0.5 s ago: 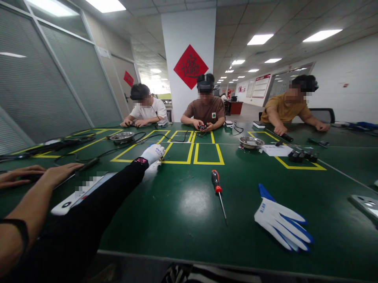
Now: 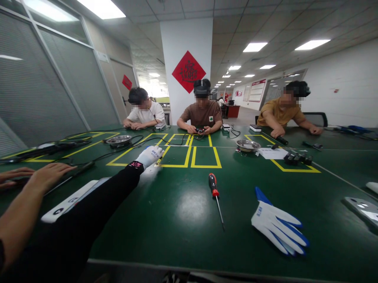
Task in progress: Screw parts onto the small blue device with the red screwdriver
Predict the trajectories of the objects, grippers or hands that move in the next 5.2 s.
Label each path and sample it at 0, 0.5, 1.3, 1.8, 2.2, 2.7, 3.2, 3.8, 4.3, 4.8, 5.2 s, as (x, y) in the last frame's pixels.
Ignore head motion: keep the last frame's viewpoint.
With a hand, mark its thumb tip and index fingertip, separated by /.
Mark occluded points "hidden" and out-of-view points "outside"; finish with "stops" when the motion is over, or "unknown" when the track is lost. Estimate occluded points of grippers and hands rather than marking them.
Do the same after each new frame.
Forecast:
red and black screwdriver: (215, 193) (215, 193) (214, 192) (220, 183) (237, 176) (240, 173) (234, 173) (222, 176) (220, 175) (225, 173) (226, 171)
small black plug-like device: hidden (206, 174) (206, 177) (209, 184) (208, 187) (207, 184) stops
left hand: (160, 155)/(163, 156) (210, 178)/(208, 173) (212, 183)/(212, 177) (216, 192)/(213, 184) (216, 193)/(213, 181) (214, 193)/(210, 172) (189, 166)/(190, 161) (187, 173)/(191, 170) (189, 171)/(191, 171) (196, 176)/(197, 172) (192, 171)/(193, 174)

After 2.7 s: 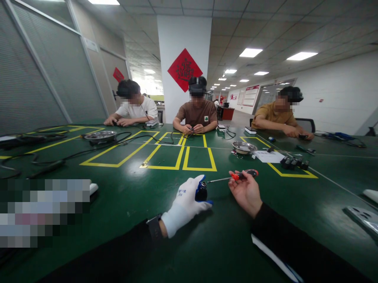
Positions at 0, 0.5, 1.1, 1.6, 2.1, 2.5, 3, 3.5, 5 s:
red and black screwdriver: (237, 177) (231, 177) (218, 180) (215, 179) (222, 177) (223, 175) (212, 192) (209, 190) (209, 188)
left hand: (209, 202)/(205, 177) (180, 169)/(182, 163) (178, 176)/(183, 172) (180, 174)/(183, 174) (189, 181)/(190, 175) (185, 175)/(186, 178) (201, 196)/(203, 201) (206, 206)/(206, 209) (207, 205)/(206, 195)
right hand: (242, 172)/(239, 172) (229, 176)/(226, 173) (224, 179)/(219, 175) (222, 179)/(217, 175) (230, 175)/(225, 172) (227, 180)/(225, 174) (211, 203)/(210, 193) (213, 206)/(208, 205) (209, 199)/(207, 201)

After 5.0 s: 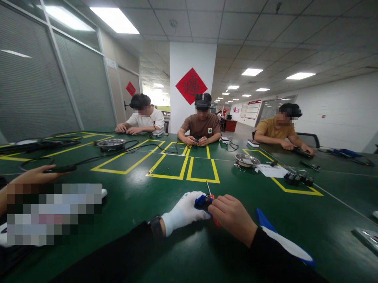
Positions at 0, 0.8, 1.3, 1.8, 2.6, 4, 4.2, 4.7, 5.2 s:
red and black screwdriver: (212, 200) (213, 201) (215, 208) (215, 206) (215, 208) (222, 202) (229, 190) (220, 192) (212, 195)
small metal screws and parts: (150, 174) (150, 174) (150, 174) hidden hidden (180, 194) stops
left hand: (210, 217)/(209, 206) (211, 219)/(208, 204) (178, 176)/(174, 170) (172, 169)/(169, 165) (190, 200)/(194, 189) (176, 167)/(192, 177) (183, 174)/(189, 178) (186, 187)/(187, 183) (184, 182)/(184, 182)
right hand: (212, 210)/(210, 213) (214, 209)/(213, 211) (217, 205)/(212, 203) (216, 203)/(213, 201) (217, 203)/(212, 202) (222, 205)/(219, 202) (227, 194)/(227, 187) (229, 190)/(226, 186) (223, 195)/(220, 187)

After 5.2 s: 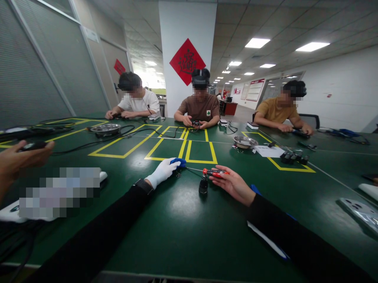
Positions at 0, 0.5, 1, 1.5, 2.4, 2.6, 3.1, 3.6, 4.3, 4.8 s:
red and black screwdriver: (209, 174) (210, 173) (217, 168) (220, 168) (221, 168) (221, 168) (221, 169) (222, 168) (220, 170) (219, 175)
right hand: (220, 174)/(217, 167) (220, 173)/(217, 169) (229, 168)/(228, 164) (232, 167)/(231, 164) (234, 167)/(233, 164) (234, 167)/(232, 164) (234, 167)/(231, 164) (234, 167)/(232, 164) (231, 169)/(231, 167) (223, 183)/(220, 181)

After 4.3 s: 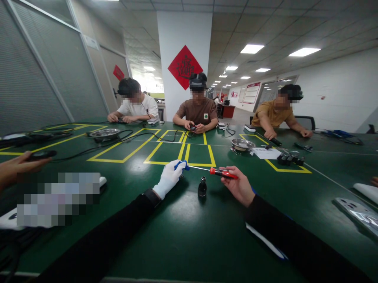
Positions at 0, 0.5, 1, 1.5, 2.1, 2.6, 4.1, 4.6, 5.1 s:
red and black screwdriver: (218, 172) (218, 178) (213, 182) (211, 183) (218, 186) (214, 184) (215, 193) (212, 191) (211, 188)
left hand: (185, 163)/(186, 169) (191, 170)/(194, 168) (203, 183)/(209, 180) (204, 186)/(209, 185) (202, 188)/(209, 183) (204, 194)/(205, 172) (205, 194)/(207, 173) (205, 195)/(207, 180) (203, 192)/(205, 176)
right hand: (229, 172)/(229, 170) (221, 185)/(218, 183) (216, 182)/(214, 179) (211, 191)/(209, 189) (214, 188)/(213, 187) (215, 186)/(215, 187) (210, 191)/(209, 192) (210, 190)/(209, 192) (213, 195)/(212, 185)

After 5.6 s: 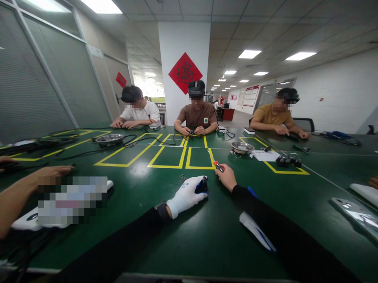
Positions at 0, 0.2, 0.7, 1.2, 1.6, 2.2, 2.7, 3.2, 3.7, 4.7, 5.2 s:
red and black screwdriver: (218, 166) (223, 169) (229, 173) (236, 161) (228, 174) (222, 177) (238, 168) (231, 176) (232, 177) (229, 167) (232, 169)
left hand: (206, 194)/(207, 177) (206, 194)/(207, 178) (207, 194)/(206, 177) (213, 191)/(209, 170) (209, 194)/(211, 176) (211, 194)/(211, 182) (210, 194)/(207, 167) (209, 193)/(209, 171) (210, 192)/(212, 177) (209, 191)/(209, 188) (210, 190)/(210, 186)
right hand: (217, 170)/(217, 166) (222, 174)/(222, 171) (231, 169)/(229, 174) (239, 162)/(240, 162) (234, 164)/(230, 166) (224, 168)/(219, 171) (232, 173)/(227, 171) (219, 183)/(215, 180) (219, 183)/(216, 179) (222, 175)/(220, 169) (224, 175)/(223, 167)

